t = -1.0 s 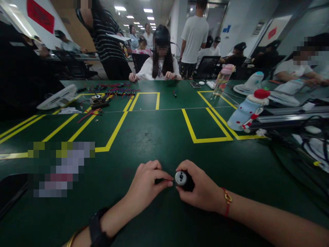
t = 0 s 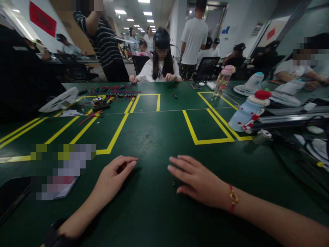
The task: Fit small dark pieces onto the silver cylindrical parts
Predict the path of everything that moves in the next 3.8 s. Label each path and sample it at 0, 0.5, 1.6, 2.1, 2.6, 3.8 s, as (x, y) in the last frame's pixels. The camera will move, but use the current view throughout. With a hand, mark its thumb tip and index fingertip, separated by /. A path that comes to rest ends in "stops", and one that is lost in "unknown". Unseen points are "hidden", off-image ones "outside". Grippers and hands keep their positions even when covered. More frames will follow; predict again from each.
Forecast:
right hand: (185, 182)/(177, 165) (233, 131)/(230, 127) (268, 131)/(266, 129) (265, 131)/(263, 128) (264, 129)/(263, 127) (255, 134)/(261, 131)

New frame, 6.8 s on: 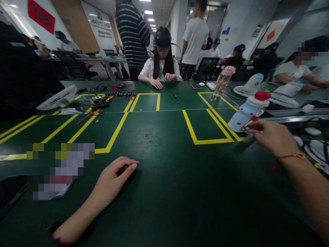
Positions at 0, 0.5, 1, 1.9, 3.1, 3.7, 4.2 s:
silver cylindrical motor: (250, 139) (250, 139) (250, 139) (249, 139) (179, 179) (205, 154) (251, 137)
left hand: (137, 165)/(138, 165) (137, 166)/(138, 165) (137, 166)/(139, 166) (137, 167)/(139, 165) (179, 177)/(184, 177) (171, 179)/(173, 170) (143, 167)/(144, 164)
right hand: (250, 129)/(249, 127) (257, 134)/(256, 130) (256, 134)/(255, 130) (254, 134)/(255, 128) (178, 192)/(174, 175) (199, 160)/(201, 149) (243, 138)/(255, 134)

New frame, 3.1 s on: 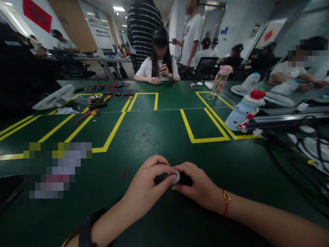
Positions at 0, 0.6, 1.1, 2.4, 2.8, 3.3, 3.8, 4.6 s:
silver cylindrical motor: (175, 177) (201, 152) (248, 135) (244, 135) (244, 135) (244, 135) (244, 134) (174, 174)
left hand: (175, 175)/(180, 175) (168, 177)/(170, 168) (140, 165)/(141, 163) (140, 166)/(143, 165) stops
right hand: (175, 190)/(171, 173) (196, 158)/(198, 147) (240, 136)/(251, 132) (248, 129)/(250, 130) (248, 126)/(250, 128) (247, 127)/(251, 130) (244, 129)/(252, 130) (177, 187)/(172, 174)

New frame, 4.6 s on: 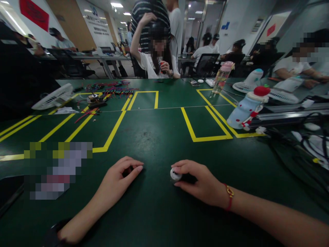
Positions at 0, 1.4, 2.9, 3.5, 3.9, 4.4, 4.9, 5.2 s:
silver cylindrical motor: (176, 174) (248, 131) (247, 134) (246, 135) (215, 135) (176, 174) (178, 175) (182, 172)
left hand: (141, 167)/(143, 165) (132, 157)/(133, 156) (133, 160)/(134, 160) (133, 160)/(134, 160) (134, 160)/(135, 160) (155, 170)/(158, 164) (177, 171)/(181, 172) (173, 178)/(173, 175)
right hand: (178, 188)/(174, 174) (243, 133)/(251, 131) (251, 127)/(254, 128) (247, 133)/(252, 128) (217, 138)/(217, 128) (178, 189)/(174, 159) (177, 188)/(174, 170) (183, 184)/(180, 168)

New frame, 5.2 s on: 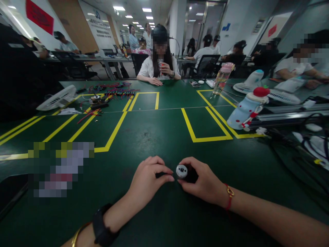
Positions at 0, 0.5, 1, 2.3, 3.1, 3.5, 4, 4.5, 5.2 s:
silver cylindrical motor: (181, 172) (245, 130) (249, 134) (249, 134) (248, 135) (200, 144) (176, 172) (181, 171) (250, 133)
small dark ring piece: (174, 179) (173, 177) (173, 177) hidden hidden hidden (176, 171) (173, 174) (173, 175)
left hand: (173, 177)/(173, 175) (141, 160)/(142, 158) (136, 159)/(138, 160) (137, 161)/(138, 162) (137, 161)/(138, 162) (138, 161)/(139, 162) (158, 166)/(161, 161) (171, 172)/(173, 172) (131, 159)/(133, 157)
right hand: (182, 184)/(179, 168) (238, 133)/(244, 128) (183, 173)/(175, 161) (255, 127)/(258, 129) (248, 130)/(256, 129) (208, 147)/(205, 137) (177, 186)/(173, 162) (182, 182)/(178, 168) (243, 131)/(250, 129)

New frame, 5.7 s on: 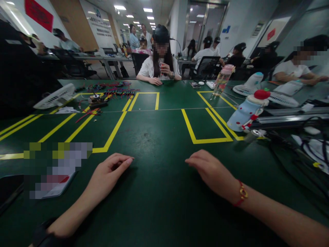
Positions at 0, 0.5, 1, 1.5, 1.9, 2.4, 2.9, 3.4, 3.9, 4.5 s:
silver cylindrical motor: (251, 137) (251, 137) (251, 137) (251, 137) (251, 137) (251, 137) (250, 137) (208, 144) (176, 174) (178, 174)
small dark ring piece: hidden hidden hidden hidden hidden hidden hidden hidden (176, 172) (173, 182)
left hand: (132, 160)/(133, 160) (133, 161)/(134, 161) (132, 161)/(133, 162) (133, 161)/(134, 162) (133, 162)/(134, 162) (133, 162)/(134, 162) (133, 162)/(134, 163) (134, 162)/(134, 163) (158, 170)/(161, 164) (172, 181)/(172, 178)
right hand: (195, 165)/(185, 163) (252, 131)/(256, 132) (254, 130)/(258, 131) (254, 130)/(258, 131) (255, 129)/(259, 131) (254, 131)/(260, 132) (250, 137)/(257, 132) (213, 147)/(210, 136) (179, 186)/(175, 162) (179, 187)/(175, 170)

